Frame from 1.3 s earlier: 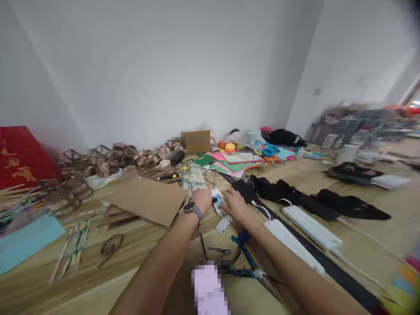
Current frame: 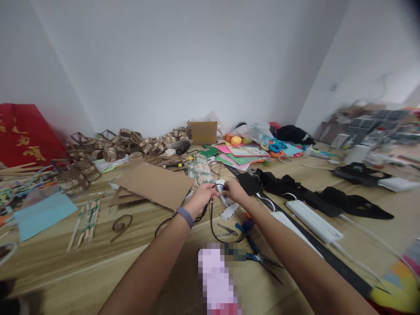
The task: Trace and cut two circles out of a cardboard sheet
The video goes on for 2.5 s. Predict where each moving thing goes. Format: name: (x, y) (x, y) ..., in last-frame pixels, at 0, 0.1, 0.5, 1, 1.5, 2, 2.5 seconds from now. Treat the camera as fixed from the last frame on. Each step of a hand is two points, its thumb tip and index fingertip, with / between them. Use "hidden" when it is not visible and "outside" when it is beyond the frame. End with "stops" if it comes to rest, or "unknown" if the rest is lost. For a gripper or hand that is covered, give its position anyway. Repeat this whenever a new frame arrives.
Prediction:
blue glue gun with black cord: (248, 225) (248, 225) (248, 225) (248, 225) (249, 207) (249, 207) (247, 214)
left hand: (216, 192)/(219, 187) (217, 193)/(220, 189) (219, 191)/(217, 191) (207, 213)/(207, 213) (248, 200)/(246, 200) (306, 299)/(273, 255) outside
right hand: (220, 192)/(221, 187) (220, 193)/(221, 188) (222, 192)/(222, 187) (235, 205)/(235, 198) (242, 225)/(240, 217) (254, 211)/(248, 208) outside/(230, 289)

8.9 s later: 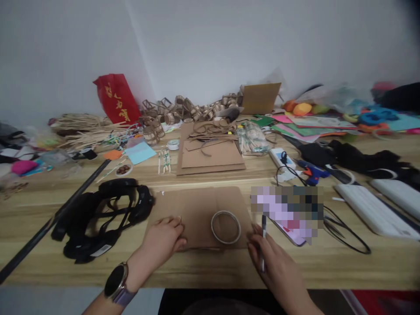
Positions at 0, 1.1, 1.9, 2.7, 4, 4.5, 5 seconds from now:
brown cardboard sheet: (200, 217) (186, 226) stops
thin white tape ring: (226, 227) (235, 225) (232, 217) (232, 219) (228, 220) stops
black and grey pen: (264, 241) (263, 247) (260, 248) (261, 248) (259, 225) (252, 221) (259, 232)
left hand: (180, 239)/(181, 235) (237, 254)/(235, 215) (235, 256)/(235, 215) (235, 255)/(234, 217) (236, 254)/(231, 204) stops
right hand: (253, 244)/(247, 242) (248, 248)/(250, 248) (248, 247)/(248, 248) (246, 246)/(248, 247) (241, 221)/(243, 226) (237, 219)/(235, 223) (240, 223)/(237, 225)

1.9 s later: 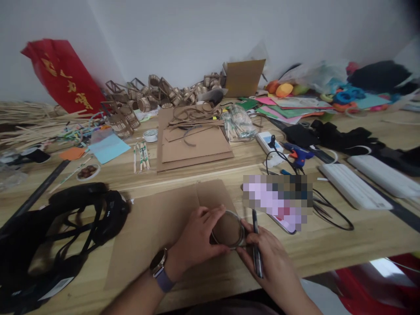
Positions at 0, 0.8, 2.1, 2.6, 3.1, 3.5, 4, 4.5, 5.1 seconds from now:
thin white tape ring: (228, 230) (228, 232) (223, 234) stops
black and grey pen: (256, 243) (257, 244) (255, 222) (247, 217) (255, 230) (250, 230) (251, 229) (254, 226) (249, 217)
left hand: (230, 256)/(227, 210) (230, 254)/(225, 212) (230, 253)/(221, 199) (230, 253)/(222, 197) (231, 252)/(222, 197) (230, 251)/(223, 198) (229, 251)/(223, 199) stops
right hand: (243, 244)/(243, 246) (240, 244)/(243, 245) (235, 219)/(237, 224) (230, 217)/(228, 222) (234, 222)/(231, 223) (230, 223)/(225, 224) (233, 224)/(227, 226) (237, 224)/(233, 232) (238, 222)/(241, 231)

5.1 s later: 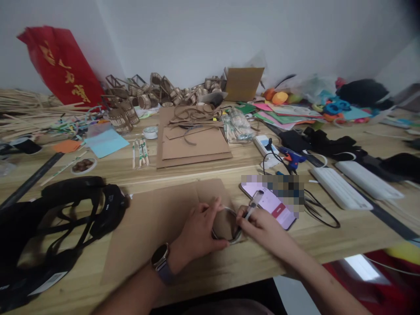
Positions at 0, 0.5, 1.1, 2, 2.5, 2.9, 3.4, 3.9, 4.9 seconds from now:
black and grey pen: (248, 213) (238, 213) (254, 204) (261, 242) (244, 210) (238, 198) (248, 215) (255, 242) (248, 242)
right hand: (237, 217)/(239, 227) (230, 218)/(233, 228) (240, 204)/(239, 211) (244, 226)/(242, 234) (232, 216)/(233, 226) (231, 205)/(232, 213) (230, 221)/(230, 223) (239, 221)/(235, 228) (226, 231)/(221, 233)

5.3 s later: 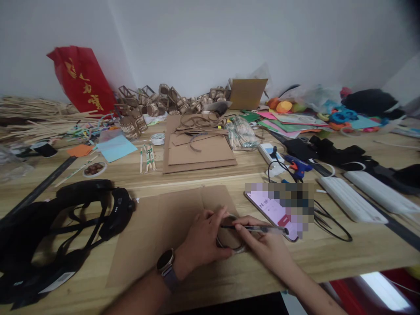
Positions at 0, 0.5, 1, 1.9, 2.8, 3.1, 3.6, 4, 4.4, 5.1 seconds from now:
thin white tape ring: (231, 234) (231, 234) (231, 234) (231, 233) (230, 233) (231, 233) (231, 233) (231, 233) (235, 231) (222, 201)
black and grey pen: (255, 227) (249, 230) (262, 211) (273, 232) (253, 240) (257, 227) (254, 225) (277, 232) (266, 258) (242, 215)
left hand: (230, 255)/(228, 209) (229, 256)/(228, 210) (229, 255)/(228, 211) (229, 256)/(226, 209) (230, 255)/(227, 209) (230, 254)/(227, 209) (230, 254)/(227, 209) (232, 254)/(228, 211) (211, 208)/(213, 196) (205, 217)/(209, 200)
right hand: (236, 223)/(231, 226) (236, 224)/(243, 239) (242, 210)/(246, 223) (254, 225)/(254, 241) (231, 228)/(228, 235) (242, 221)/(239, 232) (236, 223)/(241, 241) (257, 225)/(249, 227) (255, 246)/(258, 262) (239, 214)/(236, 221)

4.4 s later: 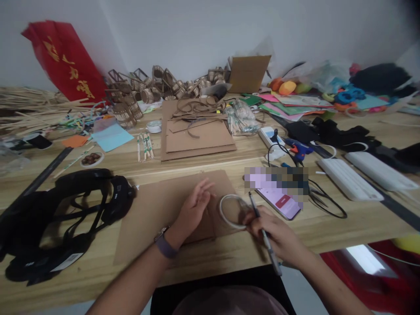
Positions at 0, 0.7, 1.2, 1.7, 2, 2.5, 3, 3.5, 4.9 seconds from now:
thin white tape ring: (234, 212) (222, 185) (219, 184) stops
black and grey pen: (264, 234) (241, 197) (243, 193) (242, 193) (241, 194) (241, 195) (240, 195) (242, 194) (236, 171)
left hand: (210, 191)/(212, 180) (205, 201)/(208, 184) (216, 203)/(208, 176) (217, 199)/(208, 168) (215, 200)/(211, 172) (215, 201)/(211, 174) (217, 199)/(211, 173) (219, 197)/(212, 173) (220, 198)/(211, 172)
right hand: (253, 224)/(255, 239) (238, 197)/(236, 203) (237, 193)/(235, 198) (239, 193)/(234, 194) (239, 194)/(233, 196) (240, 195)/(235, 199) (238, 195)/(231, 196) (237, 192)/(230, 193) (224, 175)/(224, 177)

